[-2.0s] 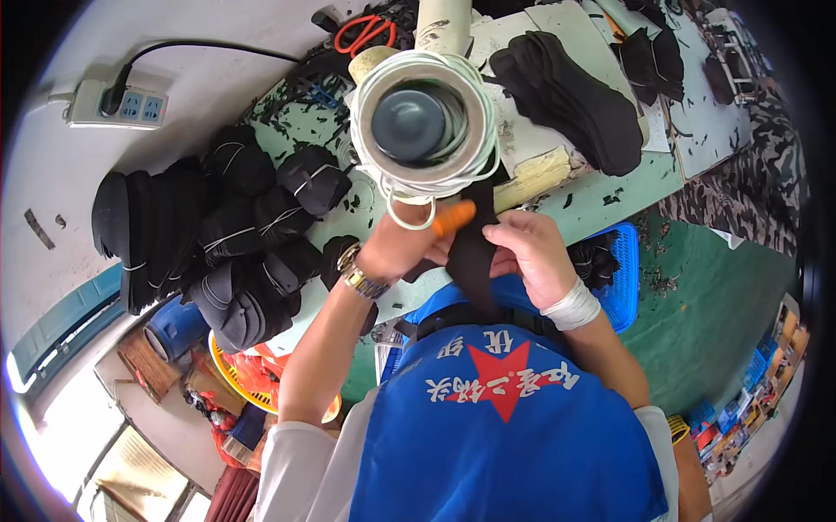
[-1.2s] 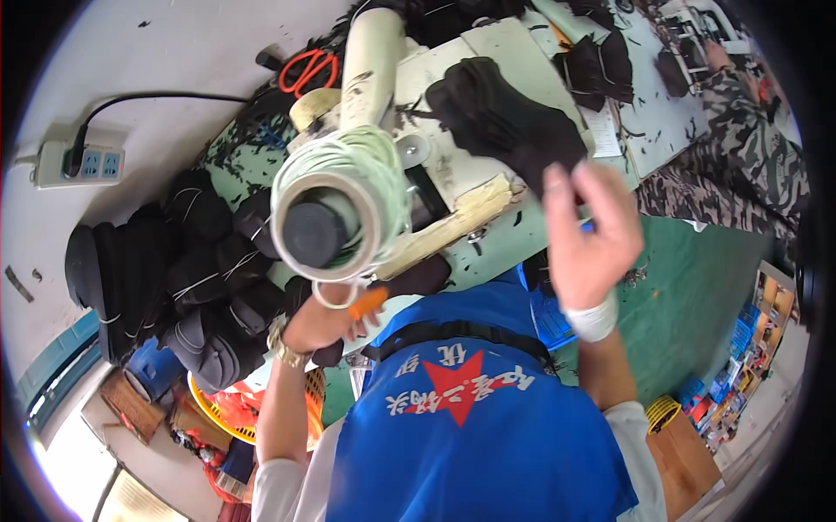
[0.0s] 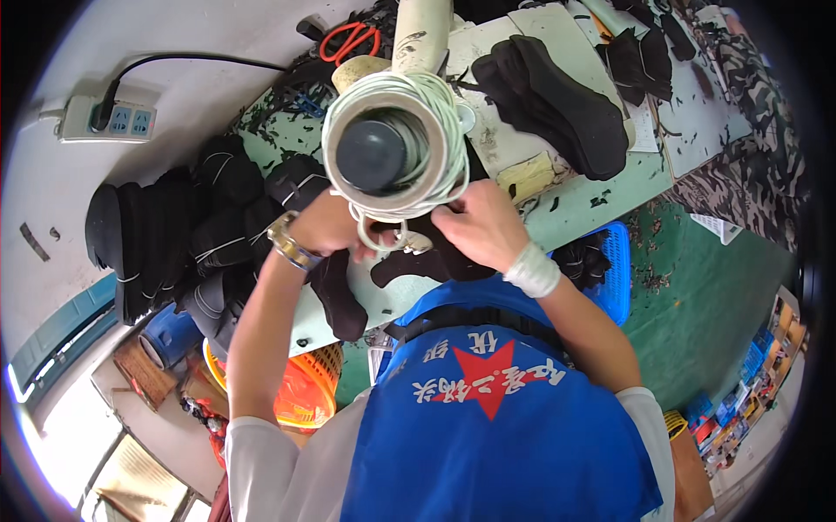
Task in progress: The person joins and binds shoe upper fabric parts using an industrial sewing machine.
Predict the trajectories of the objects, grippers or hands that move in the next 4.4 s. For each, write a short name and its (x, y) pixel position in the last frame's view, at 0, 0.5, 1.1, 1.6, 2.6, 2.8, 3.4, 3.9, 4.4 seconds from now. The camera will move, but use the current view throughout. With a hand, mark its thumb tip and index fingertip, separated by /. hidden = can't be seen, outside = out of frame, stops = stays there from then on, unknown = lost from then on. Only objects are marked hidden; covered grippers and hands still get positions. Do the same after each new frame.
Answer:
black fabric shoe piece: (438, 238) (442, 272) (350, 237) (600, 125) (572, 100) stops
black fabric shoe piece: (410, 266) hidden hidden (430, 257) (428, 234) (447, 237) (434, 277) (415, 257) (500, 175)
left hand: (389, 221)/(390, 228) (414, 221)/(419, 238) (347, 212)/(360, 207) (402, 276)/(401, 273) (383, 215)/(390, 227) (396, 221)/(399, 227) (421, 223)/(420, 249) (387, 264)/(394, 265) (427, 235)/(423, 258)
right hand: (441, 210)/(454, 212) (454, 248)/(459, 262) (397, 234)/(377, 244) (635, 143)/(645, 141) (432, 210)/(452, 220) (444, 203)/(458, 214) (443, 268)/(449, 277) (435, 257)/(436, 273) (497, 198)/(511, 215)

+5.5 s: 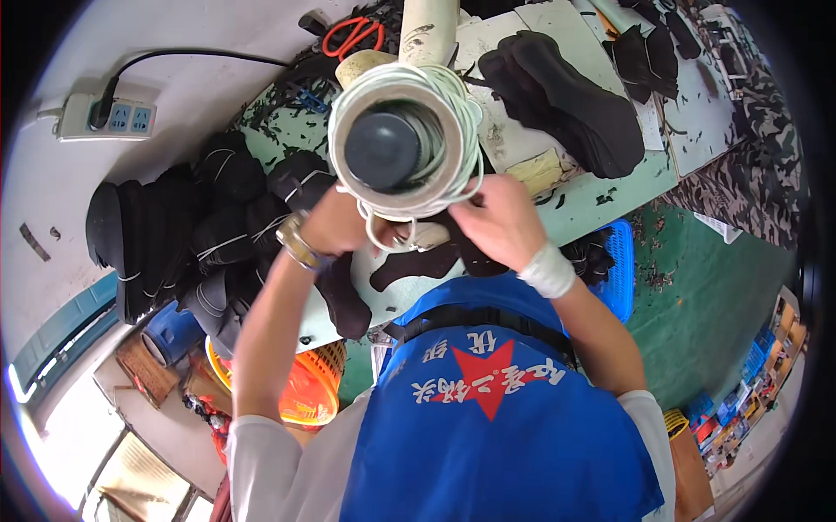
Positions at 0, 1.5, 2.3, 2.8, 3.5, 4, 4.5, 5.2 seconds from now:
black fabric shoe piece: (464, 241) (579, 90) (584, 96) (584, 96) (584, 96) hidden hidden hidden
black fabric shoe piece: (415, 265) (415, 265) (447, 240) (448, 277) (338, 235) (543, 77) hidden hidden
thick stack of black fabric pieces: (564, 104) (564, 104) (564, 104) (564, 104) (564, 104) (564, 104) (571, 108) (640, 162)
stack of black fabric pieces: (342, 298) (342, 298) (342, 298) (342, 298) (342, 298) (342, 298) (334, 287) (404, 269)
left hand: (401, 216)/(407, 217) (399, 280)/(380, 271) (386, 208)/(391, 218) (415, 218)/(412, 244) (375, 226)/(396, 195) (444, 281)/(442, 279) (348, 279)/(303, 279) (364, 281)/(372, 282)
right hand: (453, 196)/(471, 209) (622, 113)/(629, 96) (439, 205)/(455, 212) (453, 252)/(461, 269) (419, 220)/(386, 238) (595, 117)/(599, 84) (567, 141)/(592, 109) (607, 180)/(623, 160)

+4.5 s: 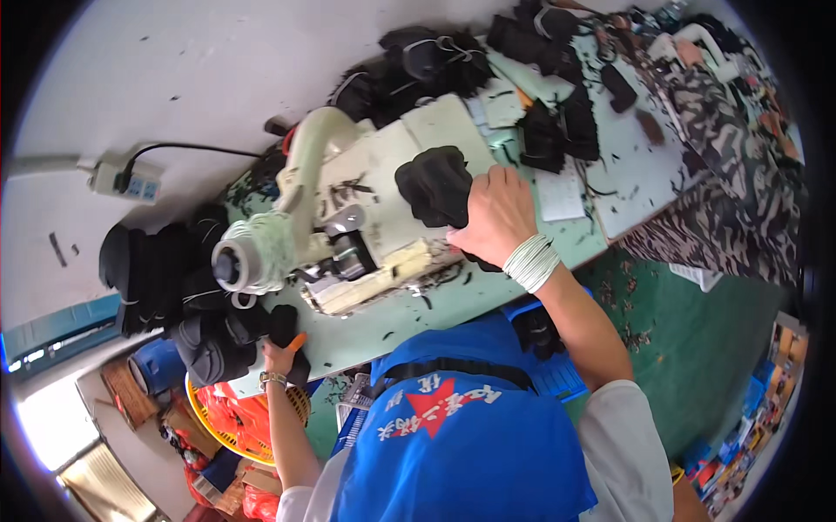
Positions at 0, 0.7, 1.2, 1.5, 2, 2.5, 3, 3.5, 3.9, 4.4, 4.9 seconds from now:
thick stack of black fabric pieces: (451, 198) (534, 236) (541, 247) stops
stack of black fabric pieces: (287, 342) (346, 333) (355, 335) (336, 337) stops
black fabric shoe piece: hidden hidden hidden (357, 321) (372, 294) (358, 349) (355, 313) (294, 317) (431, 223) (408, 193) (408, 193)
black fabric shoe piece: hidden hidden hidden hidden hidden hidden hidden hidden hidden (335, 344) (355, 307)
left hand: (302, 338)/(268, 334) (314, 341)/(323, 343) (345, 331)/(341, 327) (331, 344)/(332, 340) (316, 281)/(325, 280) (358, 315)/(367, 313) (327, 284)/(342, 282) (298, 282)/(310, 274) (327, 337)/(322, 328) (331, 383)/(338, 376) (294, 293)/(305, 249)
right hand: (457, 227)/(482, 194) (502, 257)/(518, 237) (378, 327)/(383, 318) (385, 306)/(388, 300) (389, 279)/(385, 287) (397, 367)/(391, 346) (354, 289)/(368, 298) (330, 293)/(318, 297) (448, 224)/(457, 217) (338, 371)/(331, 336) (344, 283)/(367, 300)

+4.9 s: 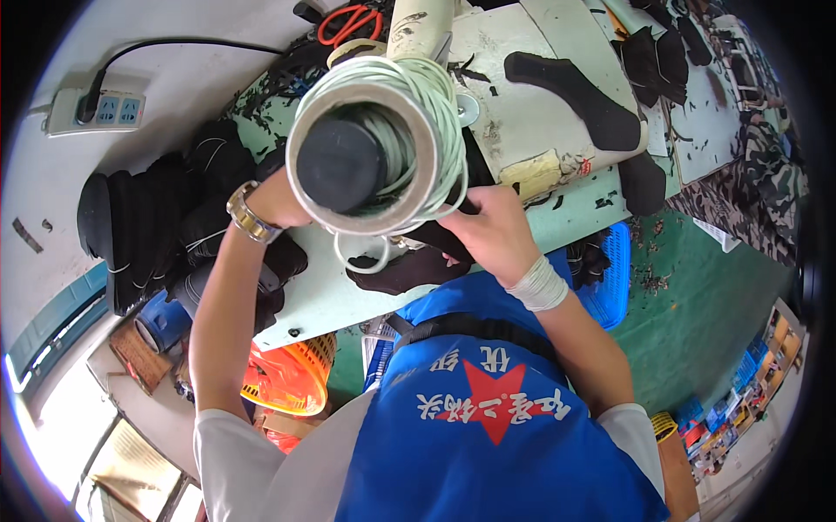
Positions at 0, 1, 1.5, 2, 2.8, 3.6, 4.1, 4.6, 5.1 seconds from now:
black fabric shoe piece: (438, 235) (450, 248) (442, 247) (481, 193) (547, 98) (559, 105) (559, 105) hidden hidden
black fabric shoe piece: hidden hidden hidden hidden hidden (400, 252) (499, 246) (561, 105) (551, 94)
left hand: (354, 219)/(369, 158) (423, 248)/(418, 208) (404, 211)/(421, 202) (395, 197)/(401, 180) (436, 277)/(436, 267) (398, 214)/(414, 199) (399, 232)/(437, 227) (405, 275)/(397, 269) (398, 272)/(398, 264)
right hand: (433, 203)/(457, 226) (456, 247)/(465, 261) (448, 216)/(466, 236) (446, 213)/(448, 238) (574, 118)/(571, 90) (408, 249)/(413, 263) (505, 264)/(520, 273) (456, 105)/(458, 91) (558, 131)/(590, 125)

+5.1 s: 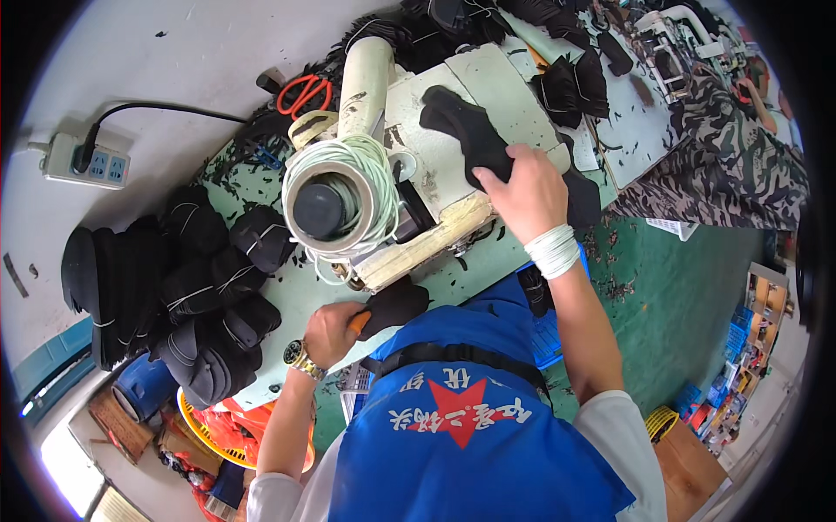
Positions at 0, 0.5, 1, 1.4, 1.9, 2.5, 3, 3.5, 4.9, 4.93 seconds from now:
black fabric shoe piece: hidden (386, 309) (408, 282) (408, 269) (389, 271) (455, 282) (391, 286) (405, 280) (495, 139) (495, 139)
left hand: (364, 318)/(364, 311) (368, 336)/(367, 324) (378, 289)/(380, 273) (330, 275)/(332, 212) (344, 246)/(350, 254) (425, 315)/(439, 317) (373, 258)/(382, 253) (371, 249)/(376, 249) (367, 328)/(357, 318) (366, 327)/(358, 318)
right hand: (487, 168)/(516, 157) (499, 169)/(525, 136) (423, 266)/(428, 260) (405, 244)/(423, 250) (407, 243)/(435, 257) (506, 307)/(512, 302) (405, 287)/(419, 290) (403, 254)/(417, 264) (401, 194)/(402, 187) (412, 200)/(414, 191)

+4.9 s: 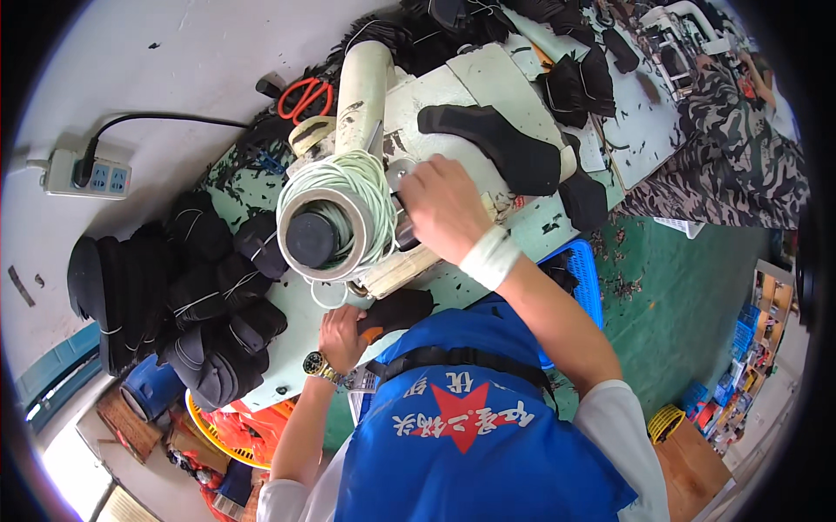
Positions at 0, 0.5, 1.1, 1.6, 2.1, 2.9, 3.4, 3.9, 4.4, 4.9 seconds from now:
black fabric shoe piece: hidden (393, 306) (402, 339) (394, 279) (423, 276) (406, 291) (407, 292) (418, 228) (497, 124) (479, 160)
left hand: (373, 329)/(364, 320) (385, 327)/(367, 317) (406, 366)/(404, 344) (314, 281)/(329, 223) (384, 301)/(405, 286) (385, 281)/(393, 286) (376, 278)/(385, 269) (353, 285)/(365, 268) (381, 311)/(387, 316) (423, 323)/(408, 285)
right hand: (417, 204)/(418, 196) (425, 310)/(439, 309) (407, 342)/(405, 299) (415, 254)/(431, 261) (457, 340)/(445, 323) (411, 287)/(428, 289) (405, 275)/(422, 293) (413, 254)/(417, 258) (496, 150)/(507, 153) (482, 268)/(483, 263)

